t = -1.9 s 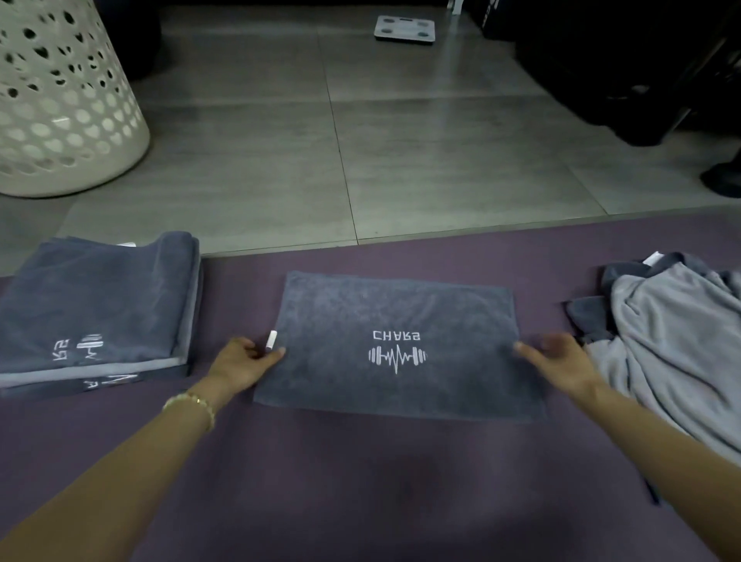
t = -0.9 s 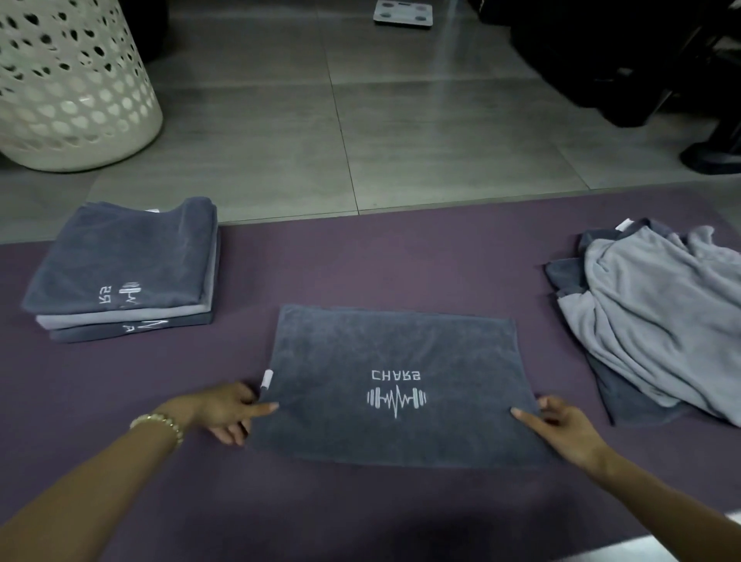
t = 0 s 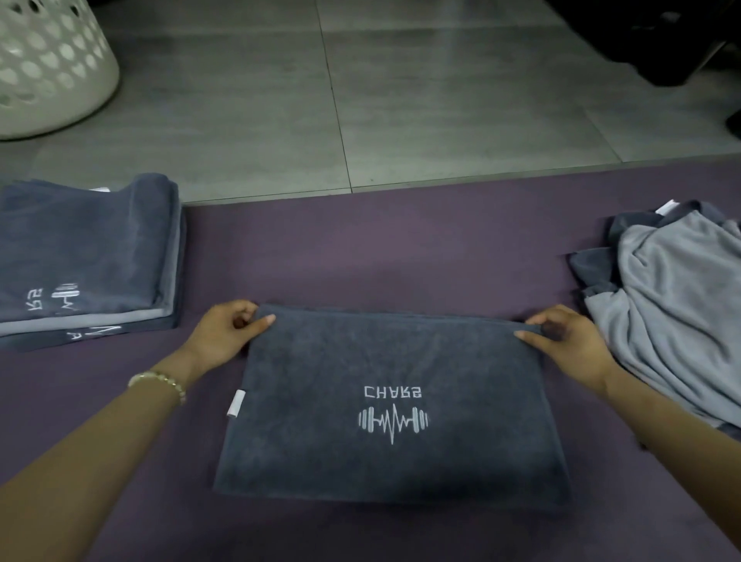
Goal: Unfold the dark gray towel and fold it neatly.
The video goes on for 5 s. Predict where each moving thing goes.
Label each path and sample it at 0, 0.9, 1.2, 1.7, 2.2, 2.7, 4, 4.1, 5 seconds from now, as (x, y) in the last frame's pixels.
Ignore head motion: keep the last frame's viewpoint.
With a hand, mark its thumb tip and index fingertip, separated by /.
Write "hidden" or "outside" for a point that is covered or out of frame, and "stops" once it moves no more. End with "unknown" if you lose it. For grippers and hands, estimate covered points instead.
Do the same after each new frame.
dark gray towel: (394, 408) (391, 405) (400, 415) (454, 415) (454, 417) (506, 413) (504, 411) (533, 389) (286, 433)
left hand: (273, 318)/(264, 324) (276, 377)/(266, 380) (300, 367)/(300, 326) (416, 378)/(408, 332) (420, 406)/(408, 350) (485, 390)/(474, 335) (486, 353)/(474, 344) (488, 333)/(475, 320) (197, 438)/(193, 475)
right hand: (519, 337)/(525, 333) (412, 395)/(418, 350) (425, 379)/(420, 348) (488, 363)/(471, 381) (438, 363)/(450, 385) (533, 379)/(534, 396) (546, 379)/(558, 402) (549, 375)/(546, 404) (378, 423)/(391, 431)

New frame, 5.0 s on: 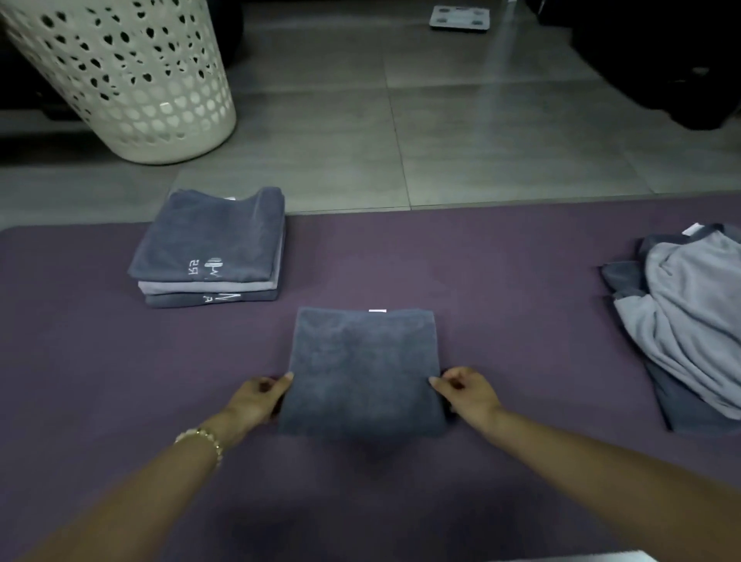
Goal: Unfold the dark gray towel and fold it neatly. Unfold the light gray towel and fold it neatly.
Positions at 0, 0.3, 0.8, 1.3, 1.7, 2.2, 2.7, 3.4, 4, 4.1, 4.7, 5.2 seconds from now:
dark gray towel: (364, 371) (369, 370) (371, 365) (280, 228) (223, 244) (225, 248) (201, 232) stops
light gray towel: outside outside outside outside outside outside outside outside outside outside (608, 359) (499, 370)
left hand: (292, 379)/(287, 405) (325, 393)/(314, 388) (315, 378)/(320, 369) (198, 227)/(198, 204) (145, 242)/(124, 229) (150, 313)/(140, 306) (247, 325)/(241, 313) (565, 315)/(540, 304) (556, 336)/(547, 339) (560, 336)/(549, 340) (458, 262)/(466, 274) (328, 325)/(290, 324)
right hand: (429, 383)/(440, 391) (404, 376)/(415, 379) (401, 353)/(405, 370) (309, 215)/(310, 200) (243, 227)/(247, 218) (249, 237)/(261, 229) (364, 264)/(367, 236) (708, 376)/(721, 349) (673, 372)/(710, 385) (673, 360)/(710, 376) (522, 289)/(516, 306) (423, 321)/(427, 341)

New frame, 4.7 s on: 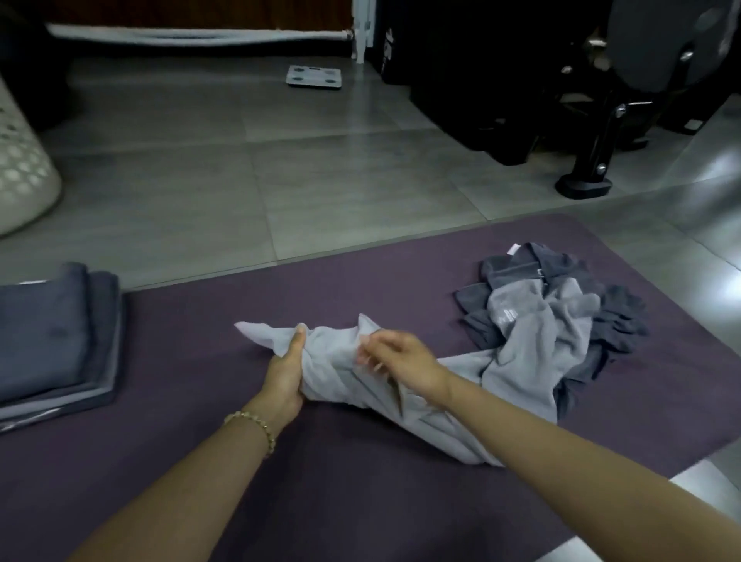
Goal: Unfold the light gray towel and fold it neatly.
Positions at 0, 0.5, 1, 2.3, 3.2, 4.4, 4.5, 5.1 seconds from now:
light gray towel: (463, 380) (359, 424) (340, 434) (241, 508) (149, 447) (196, 402) (204, 402) (273, 400)
left hand: (304, 322)/(319, 330) (169, 423)/(123, 431) (169, 389)/(188, 397) (112, 466)/(106, 490) outside (374, 373)/(360, 381) (393, 378)/(375, 370) (459, 384)/(438, 431)
right hand: (361, 341)/(359, 360) (275, 393)/(283, 414) (232, 401)/(225, 450) (234, 457)/(249, 460) (151, 321)/(162, 301) (424, 370)/(435, 398) (446, 370)/(448, 395) (499, 355)/(491, 377)

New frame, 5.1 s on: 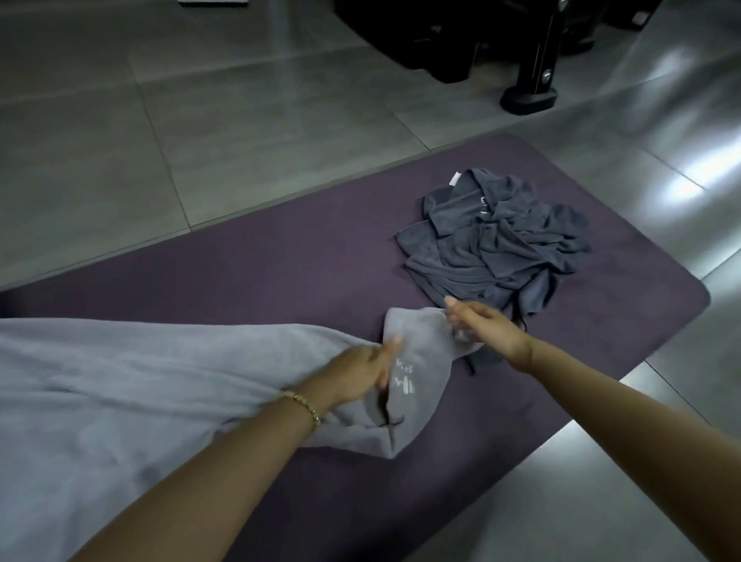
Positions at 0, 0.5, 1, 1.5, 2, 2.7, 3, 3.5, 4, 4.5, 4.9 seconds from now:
light gray towel: (197, 388) (243, 372) (231, 391) (322, 382) (351, 369) (322, 297) (315, 308) (313, 328) (249, 361) (77, 435) (75, 445)
left hand: (406, 336)/(389, 387) (383, 311)/(368, 342) (375, 315)/(361, 323) (400, 297)/(388, 307) (400, 256)/(395, 279) (425, 278)/(415, 267) (419, 297)/(412, 278) (425, 316)/(421, 290) (354, 353)/(355, 337) (81, 450)/(108, 442) outside
right hand: (446, 299)/(443, 322) (453, 298)/(450, 320) (450, 330)/(473, 350) (462, 315)/(483, 335) (468, 305)/(468, 328) (484, 289)/(488, 298) (502, 289)/(489, 294) (534, 306)/(541, 324) (451, 289)/(457, 273) (62, 447)/(58, 437) outside

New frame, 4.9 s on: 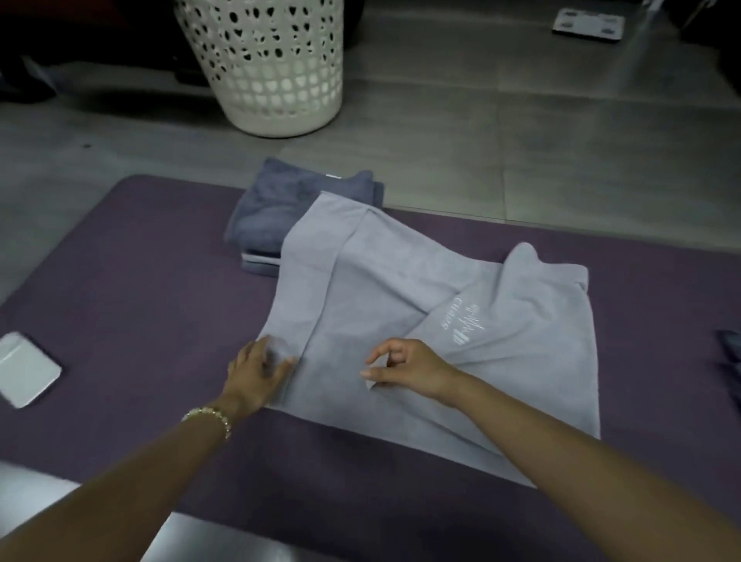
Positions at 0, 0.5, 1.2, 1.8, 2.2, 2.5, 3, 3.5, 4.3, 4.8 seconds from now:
light gray towel: (434, 336) (422, 327) (481, 344) (524, 361) (523, 359) (514, 359) (458, 355) (466, 354) (460, 352) (474, 339)
left hand: (291, 358)/(266, 337) (298, 349)/(295, 352) (477, 261)/(470, 299) (560, 287)/(548, 318) (528, 276)/(548, 297) (461, 264)/(469, 296) (404, 336)/(373, 367) (478, 303)/(468, 335) (434, 282)/(420, 272) (458, 256)/(461, 284)
right hand: (364, 376)/(369, 366) (355, 371)/(360, 362) (501, 308)/(506, 314) (566, 294)/(553, 305) (545, 320)/(552, 316) (517, 348)/(540, 354) (501, 359)/(544, 360) (488, 317)/(512, 339) (483, 292)/(505, 315) (498, 252)/(482, 270)

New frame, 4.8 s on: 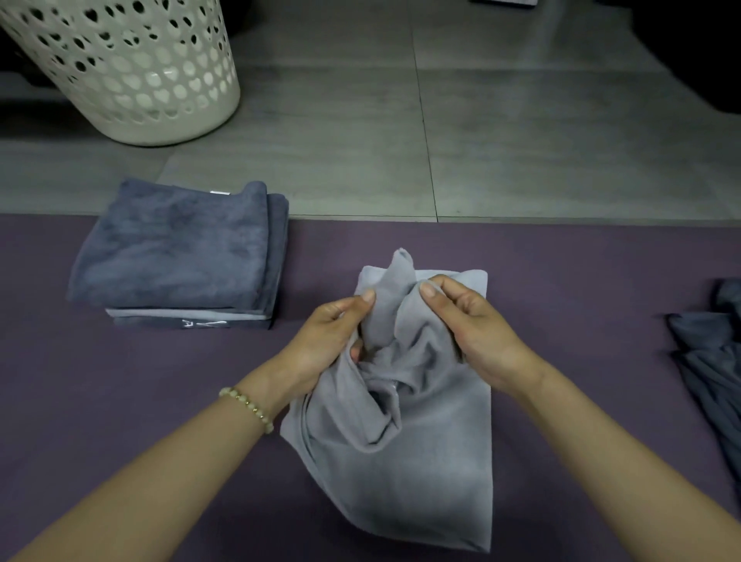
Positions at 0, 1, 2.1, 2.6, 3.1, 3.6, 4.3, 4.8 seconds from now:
light gray towel: (403, 400) (450, 449) outside outside outside (706, 442) (509, 358) (494, 388)
left hand: (374, 289)/(384, 322) (460, 285)/(469, 349) outside (540, 14)/(510, 47) outside (502, 16)/(584, 30) (438, 174)/(419, 162) (401, 330)/(368, 311)
right hand: (419, 284)/(406, 304) (486, 296)/(479, 291) outside outside outside outside (674, 216)/(687, 220) (635, 412)/(654, 401)

